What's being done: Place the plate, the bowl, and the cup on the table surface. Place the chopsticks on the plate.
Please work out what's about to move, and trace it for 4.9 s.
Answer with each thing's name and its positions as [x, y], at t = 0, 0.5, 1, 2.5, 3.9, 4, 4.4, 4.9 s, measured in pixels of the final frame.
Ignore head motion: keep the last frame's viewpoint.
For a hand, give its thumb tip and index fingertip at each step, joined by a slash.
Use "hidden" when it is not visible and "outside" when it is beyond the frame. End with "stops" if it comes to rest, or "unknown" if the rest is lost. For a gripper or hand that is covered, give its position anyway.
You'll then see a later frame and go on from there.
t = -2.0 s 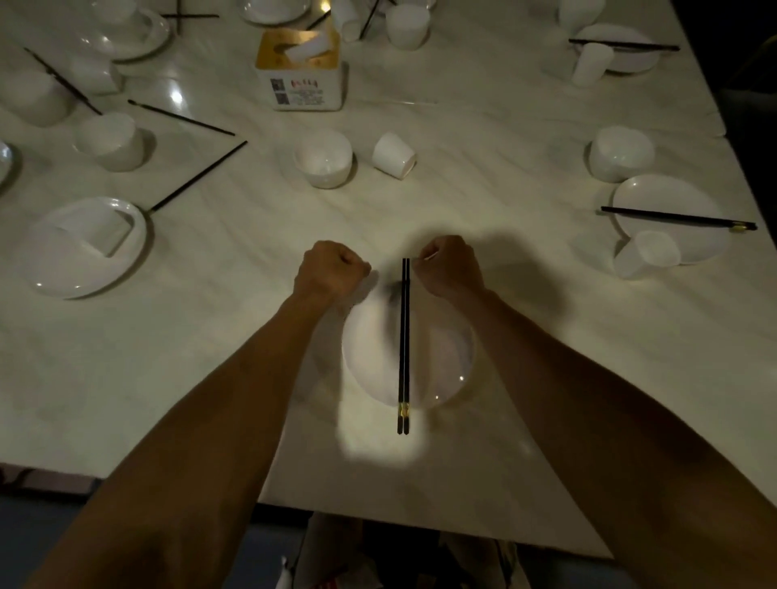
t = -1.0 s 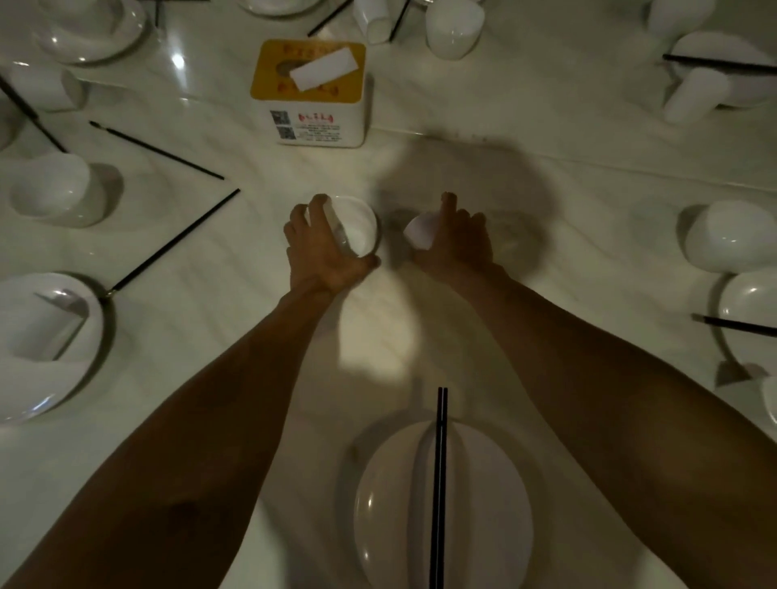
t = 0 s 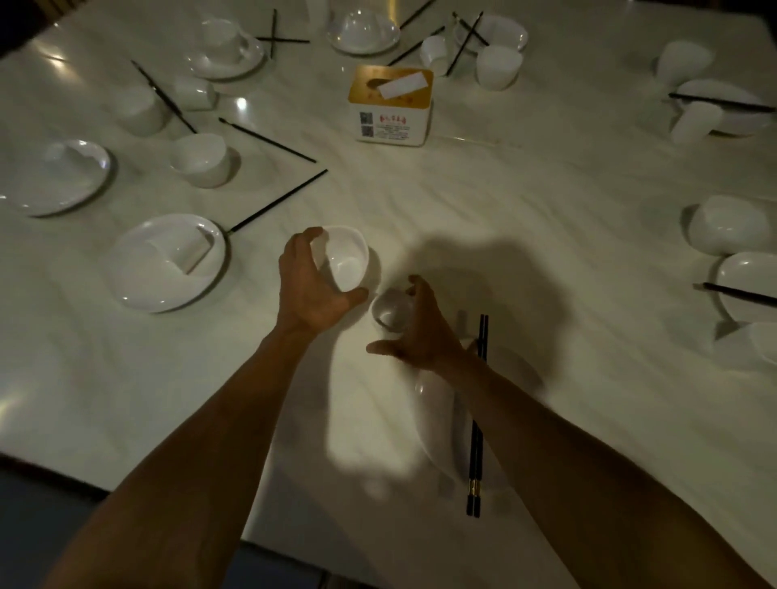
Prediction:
white bowl: [341, 257] [354, 273] [514, 276] [563, 342] [557, 336] stops
small white cup: [392, 311] [392, 311] [397, 309] [427, 327] stops
left hand: [371, 288]/[320, 229] [383, 313]/[329, 239] [413, 340]/[389, 274] [437, 354]/[424, 313] [393, 327]/[391, 321] [399, 316]/[395, 305] [367, 251]/[358, 234] [281, 206]/[279, 189]
right hand: [365, 344]/[409, 282] [369, 259]/[367, 255] [550, 273]/[548, 270] [567, 352]/[583, 360] [596, 370]/[618, 347] [600, 344]/[618, 317] [506, 257]/[520, 228] [386, 219]/[409, 196]

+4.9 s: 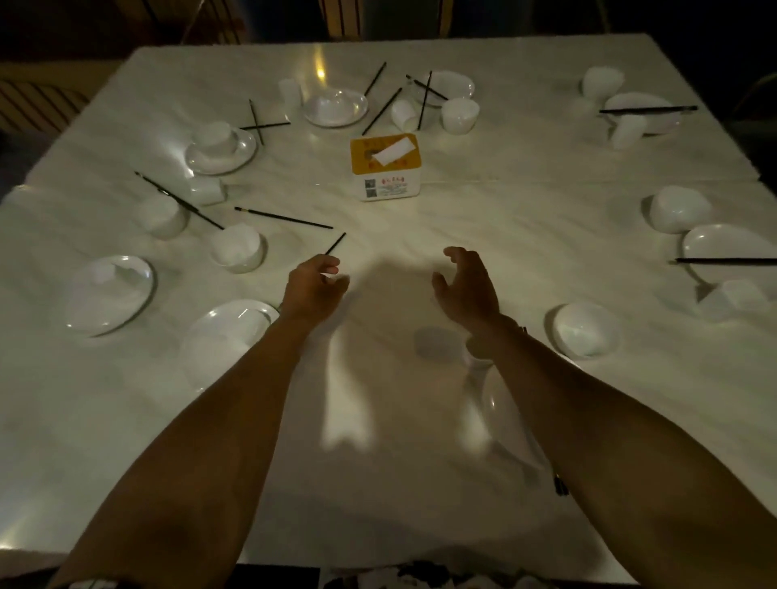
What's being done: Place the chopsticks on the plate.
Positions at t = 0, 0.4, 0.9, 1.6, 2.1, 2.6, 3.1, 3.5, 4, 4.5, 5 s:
white plate: [226, 339] [226, 339] [226, 339] [232, 348] [245, 359] [249, 361] [245, 358] [246, 359] [246, 366] [242, 382] [240, 382]
small white cup: [249, 325] [249, 325] [249, 325] [255, 325] [335, 326] [316, 324] [304, 317] [300, 314] [297, 315] [293, 331] [288, 330]
left hand: [347, 281]/[339, 267] [307, 276]/[296, 266] [228, 292]/[226, 279] [206, 322]/[214, 317] [213, 332]/[222, 317] [215, 334]/[221, 317] [214, 327]/[224, 312] [215, 326]/[225, 310] [210, 335]/[222, 319] [211, 345]/[224, 329] [214, 337]/[221, 323]
right hand: [437, 273]/[447, 250] [401, 275]/[410, 252] [311, 291]/[325, 274] [244, 315]/[265, 304] [342, 319]/[352, 330] [317, 322]/[329, 338] [283, 313]/[323, 307] [272, 320]/[320, 303] [276, 326]/[317, 301] [273, 344]/[313, 314] [253, 319]/[312, 297]

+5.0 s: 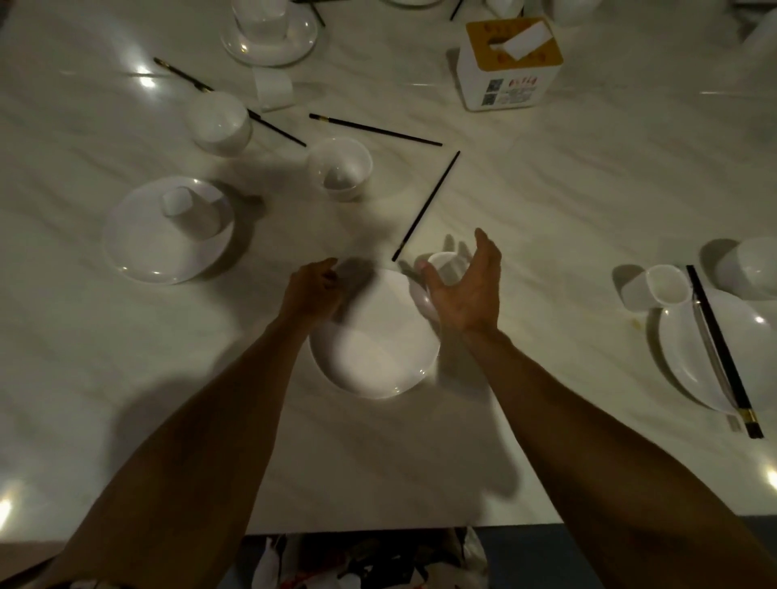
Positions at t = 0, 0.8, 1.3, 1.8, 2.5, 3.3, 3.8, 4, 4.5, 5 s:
white bowl: [339, 168] [345, 164] [296, 235] [290, 286] stops
black chopstick: [426, 205] [426, 205] [426, 205] [426, 205] [426, 205] [427, 209] [428, 213] [429, 208] [392, 236] [379, 327]
black chopstick: [375, 130] [375, 130] [375, 130] [375, 130] [375, 130] [375, 130] [377, 134] [367, 152] [377, 230] [370, 328]
left hand: [342, 282]/[338, 264] [362, 200]/[326, 132] [317, 272]/[270, 199] [304, 331]/[269, 249] [333, 309]/[252, 259] [371, 181]/[354, 142] [369, 137]/[377, 127] [363, 148]/[366, 143] [379, 219]/[379, 223] [374, 314]/[367, 316]
right hand: [417, 260]/[477, 231] [397, 214]/[420, 196] [382, 233]/[405, 208] [386, 281]/[380, 270] [385, 278]/[380, 270] [416, 196]/[448, 174] [429, 191]/[443, 183] [425, 189]/[446, 177] [394, 223]/[388, 223] [377, 320]/[368, 319]

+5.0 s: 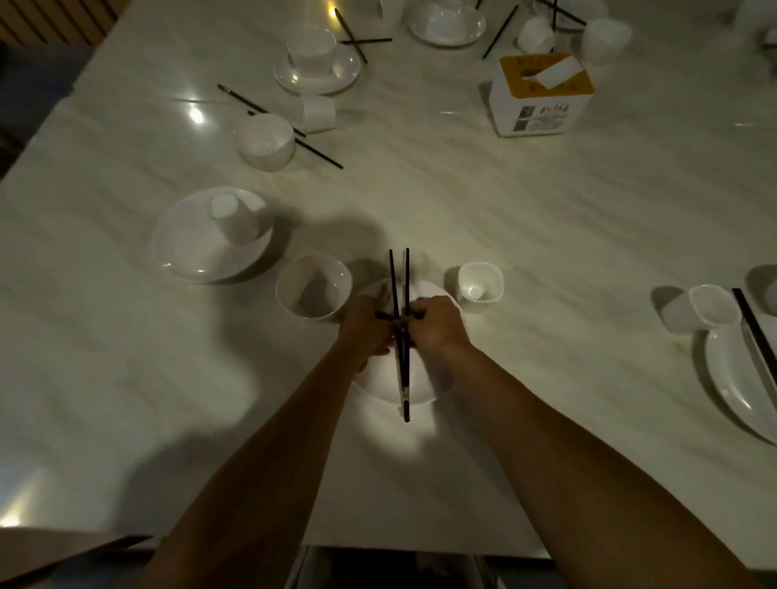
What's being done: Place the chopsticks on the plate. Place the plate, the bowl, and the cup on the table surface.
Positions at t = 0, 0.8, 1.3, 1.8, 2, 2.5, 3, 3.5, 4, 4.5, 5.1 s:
left hand: [403, 320]/[396, 322] [402, 332]/[400, 332] [400, 333]/[399, 334] [388, 332]/[385, 331] [373, 319]/[369, 318] [183, 279]/[184, 269] [70, 273]/[75, 256] [58, 265]/[60, 247] [27, 238]/[38, 223] outside/[14, 208] [88, 207]/[115, 189]
right hand: [406, 326]/[397, 325] [408, 334]/[399, 333] [407, 335]/[400, 331] [421, 325]/[416, 340] [412, 307]/[409, 315] [295, 261]/[307, 243] [210, 266]/[237, 237] [191, 257]/[216, 238] [145, 256]/[177, 240] [49, 279]/[95, 260] [84, 251]/[125, 236]

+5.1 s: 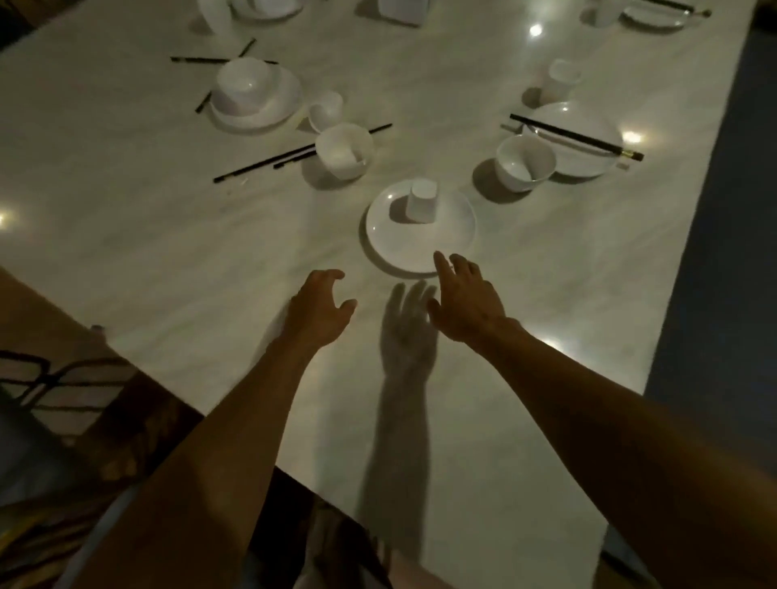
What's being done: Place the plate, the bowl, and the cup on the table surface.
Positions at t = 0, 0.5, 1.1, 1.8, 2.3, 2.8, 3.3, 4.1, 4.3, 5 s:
white plate: [421, 227] [421, 227] [421, 227] [415, 225] [408, 229] [344, 257] [341, 268] [346, 277] stops
small white cup: [421, 200] [421, 200] [421, 200] [445, 188] [483, 214] [422, 236] [418, 244] [412, 227] [413, 229] [415, 234]
left hand: [357, 302]/[342, 277] [299, 275]/[291, 242] [326, 261]/[323, 218] [370, 239]/[361, 214] [360, 222]/[355, 229] [299, 235]/[299, 239] [298, 241]/[302, 245] [314, 221]/[307, 228] [332, 183]/[314, 150] [338, 193]/[330, 130]
right hand: [430, 296]/[440, 251] [385, 271]/[412, 222] [412, 233]/[421, 172] [433, 173]/[459, 192] [458, 204]/[488, 219] [394, 230]/[439, 233] [391, 236]/[437, 247] [392, 199]/[453, 202] [380, 185]/[427, 169] [387, 221]/[414, 211]

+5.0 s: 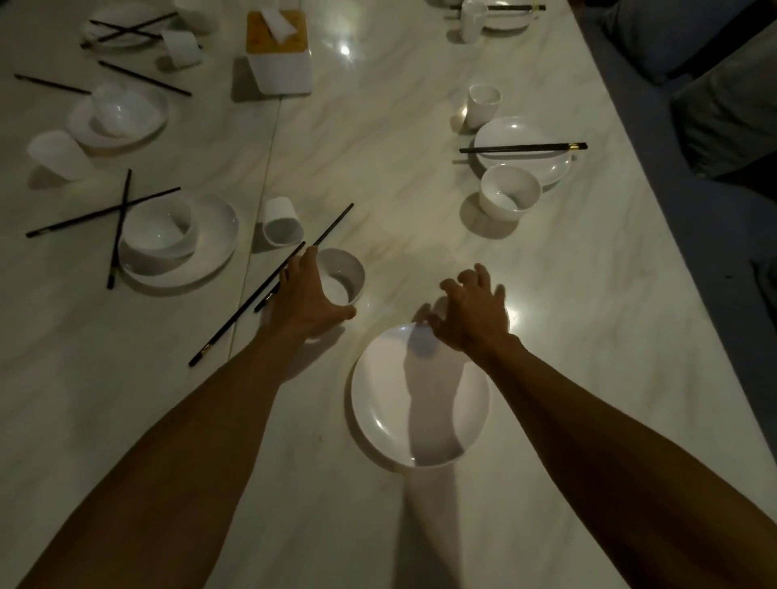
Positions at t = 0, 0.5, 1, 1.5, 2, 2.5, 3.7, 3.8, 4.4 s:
white bowl: [335, 278] [338, 320] [342, 327] stops
black chopstick: [246, 304] [246, 304] [246, 304] [246, 304] [246, 304] [256, 297] [354, 241] [373, 249] [432, 368]
black chopstick: [310, 250] [310, 250] [310, 250] [310, 250] [310, 250] [301, 260] [342, 136] [349, 160] [419, 368]
left hand: [356, 308]/[310, 244] [365, 356]/[311, 289] [370, 362]/[306, 299] [372, 362]/[308, 300] [283, 290]/[263, 277] [272, 283]/[268, 280] [346, 203]/[351, 198] [358, 220]/[358, 214] [417, 419]/[419, 406]
right hand: [429, 314]/[444, 288] [451, 333]/[496, 293] [461, 353]/[519, 325] [467, 356]/[515, 337] [437, 304]/[461, 271] [371, 288]/[383, 267] [354, 238]/[347, 238] [374, 247]/[368, 243] [430, 365]/[432, 368]

